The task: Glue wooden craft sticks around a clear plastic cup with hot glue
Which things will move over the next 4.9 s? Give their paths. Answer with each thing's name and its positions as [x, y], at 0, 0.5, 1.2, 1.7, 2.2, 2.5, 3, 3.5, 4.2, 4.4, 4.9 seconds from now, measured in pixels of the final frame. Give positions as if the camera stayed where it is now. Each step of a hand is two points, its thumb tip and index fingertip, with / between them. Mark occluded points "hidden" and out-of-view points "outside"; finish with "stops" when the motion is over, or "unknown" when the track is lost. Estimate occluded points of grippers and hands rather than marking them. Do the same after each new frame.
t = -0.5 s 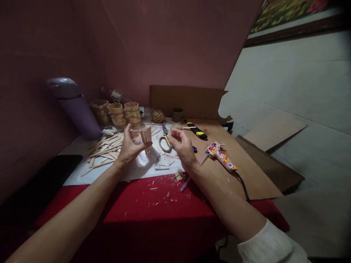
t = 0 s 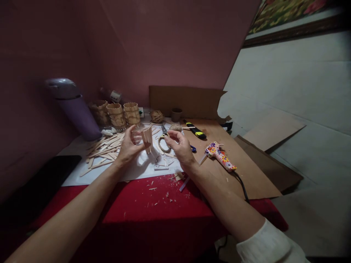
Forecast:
clear plastic cup with wooden craft sticks glued on: [143, 139] [143, 136] [143, 135] [145, 136] [144, 136] [146, 138] [148, 138] [149, 138] [151, 138] [150, 137] [146, 134]
left hand: [152, 144]/[138, 126] [154, 145]/[137, 125] [148, 134]/[144, 125] [150, 136]/[145, 129] [147, 135]/[147, 129] [150, 136]/[151, 130] [151, 135]/[152, 127] [154, 137]/[150, 131] [153, 136]/[156, 128] [154, 136]/[154, 129] [150, 133]/[147, 127]
right hand: [164, 136]/[166, 132] [160, 139]/[161, 137] [153, 149]/[156, 134] [153, 151]/[158, 135] [156, 148]/[159, 136] [151, 151]/[158, 135] [151, 150]/[158, 135] [151, 150]/[157, 136] [151, 148]/[161, 132] [152, 149]/[160, 133] [146, 151]/[160, 131]

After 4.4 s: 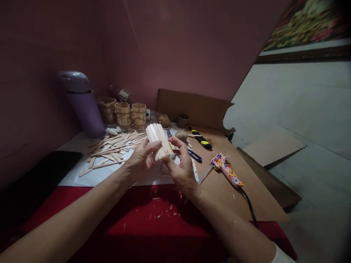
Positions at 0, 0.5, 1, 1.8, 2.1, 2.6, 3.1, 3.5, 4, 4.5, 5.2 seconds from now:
clear plastic cup with wooden craft sticks glued on: [160, 142] [156, 138] [156, 142] [151, 138] [151, 138] [149, 136] [148, 136] [149, 140] [151, 140] [151, 140] [148, 141]
left hand: [165, 141]/[164, 134] [161, 138]/[157, 131] [156, 136]/[156, 135] [149, 134]/[148, 136] [149, 133]/[148, 133] [150, 131]/[149, 134] [150, 130]/[148, 129] [158, 146]/[144, 126] [160, 147]/[145, 124] [160, 149]/[146, 128] [155, 148]/[139, 122]
right hand: [161, 156]/[170, 138] [155, 157]/[169, 136] [156, 155]/[171, 136] [166, 154]/[168, 138] [164, 156]/[165, 137] [161, 157]/[165, 139] [160, 157]/[168, 136] [182, 143]/[184, 134] [181, 143]/[183, 135] stops

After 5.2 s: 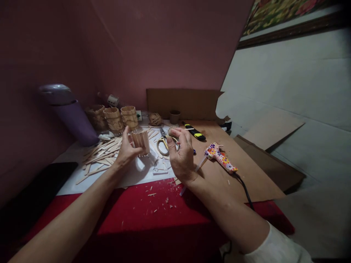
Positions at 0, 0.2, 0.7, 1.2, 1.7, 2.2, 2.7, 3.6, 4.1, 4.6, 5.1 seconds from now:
clear plastic cup with wooden craft sticks glued on: [140, 142] [140, 141] [141, 142] [141, 142] [141, 143] [142, 143] [140, 143] [140, 143] [141, 141] [148, 147] [152, 152]
left hand: [148, 148]/[130, 125] [150, 147]/[130, 125] [151, 146]/[135, 128] [152, 146]/[141, 135] [152, 148]/[141, 136] [153, 146]/[143, 138] [151, 145]/[141, 136] [151, 146]/[140, 136] [141, 134]/[145, 135] [157, 147]/[154, 138] [164, 153]/[158, 141]
right hand: [168, 137]/[169, 132] [168, 138]/[169, 132] [168, 139]/[167, 134] [166, 140]/[166, 135] [164, 143]/[162, 138] [164, 143]/[162, 138] [164, 143]/[161, 139] [164, 143]/[161, 139] [156, 150]/[154, 145] [159, 150]/[155, 138] [163, 147]/[159, 143]

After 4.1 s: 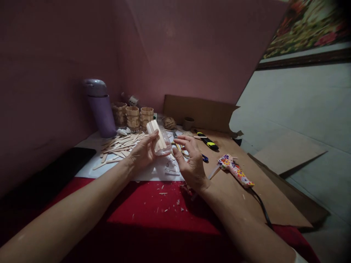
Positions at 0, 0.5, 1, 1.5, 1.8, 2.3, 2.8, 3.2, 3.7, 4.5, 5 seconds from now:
clear plastic cup with wooden craft sticks glued on: [159, 137] [165, 145] [169, 149] [172, 149] [171, 149] [171, 148] [170, 147] [170, 146] [170, 147] [169, 146] [166, 140]
left hand: [161, 131]/[163, 133] [175, 144]/[171, 138] [182, 152]/[174, 140] [179, 154]/[171, 139] [178, 154]/[170, 139] [180, 152]/[168, 138] [175, 152]/[163, 137] [177, 151]/[163, 136] [177, 152]/[166, 139] [179, 149]/[166, 137] [166, 135]/[172, 137]
right hand: [175, 148]/[173, 143] [179, 147]/[176, 136] [181, 145]/[179, 141] [180, 147]/[176, 147] [177, 149]/[176, 150] [180, 147]/[178, 148] [175, 148]/[175, 149] [178, 147]/[177, 147] [173, 148]/[175, 151] [182, 141]/[185, 146] [184, 142]/[185, 145]

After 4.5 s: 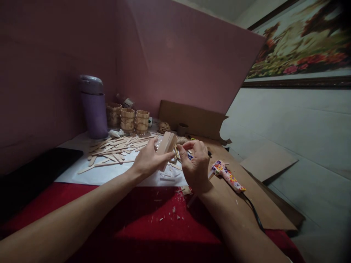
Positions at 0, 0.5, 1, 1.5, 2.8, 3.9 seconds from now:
clear plastic cup with wooden craft sticks glued on: [166, 150] [164, 143] [163, 146] [163, 147] [168, 152] [167, 152]
left hand: [177, 152]/[163, 140] [164, 138]/[170, 140] [168, 140]/[170, 145] [167, 143]/[169, 145] [178, 150]/[174, 148] [175, 149]/[171, 151]
right hand: [180, 145]/[183, 149] [182, 146]/[182, 149] [185, 142]/[184, 147] [207, 132]/[208, 138] [205, 135]/[206, 136] [215, 129]/[210, 135]

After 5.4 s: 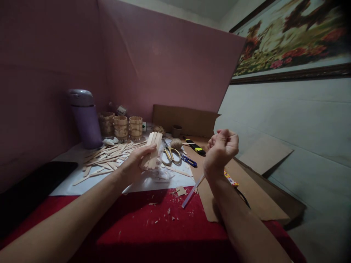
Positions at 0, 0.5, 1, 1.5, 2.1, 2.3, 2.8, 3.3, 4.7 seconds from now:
clear plastic cup with wooden craft sticks glued on: [154, 151] [159, 156] [153, 151] [154, 151] [153, 152] [153, 152] [154, 153] [150, 150] [139, 143]
left hand: [157, 147]/[158, 150] [162, 151]/[167, 154] [154, 144]/[159, 148] [153, 144]/[160, 148] [150, 143]/[162, 147] [152, 144]/[162, 146] [149, 143]/[161, 147] [152, 144]/[151, 145] [150, 139]/[139, 138]
right hand: [223, 129]/[218, 135] [171, 144]/[170, 149] [229, 127]/[225, 134] [201, 123]/[202, 137] [180, 136]/[181, 151] [175, 141]/[177, 148] [176, 140]/[177, 154] [172, 145]/[176, 154] [252, 141]/[257, 152]

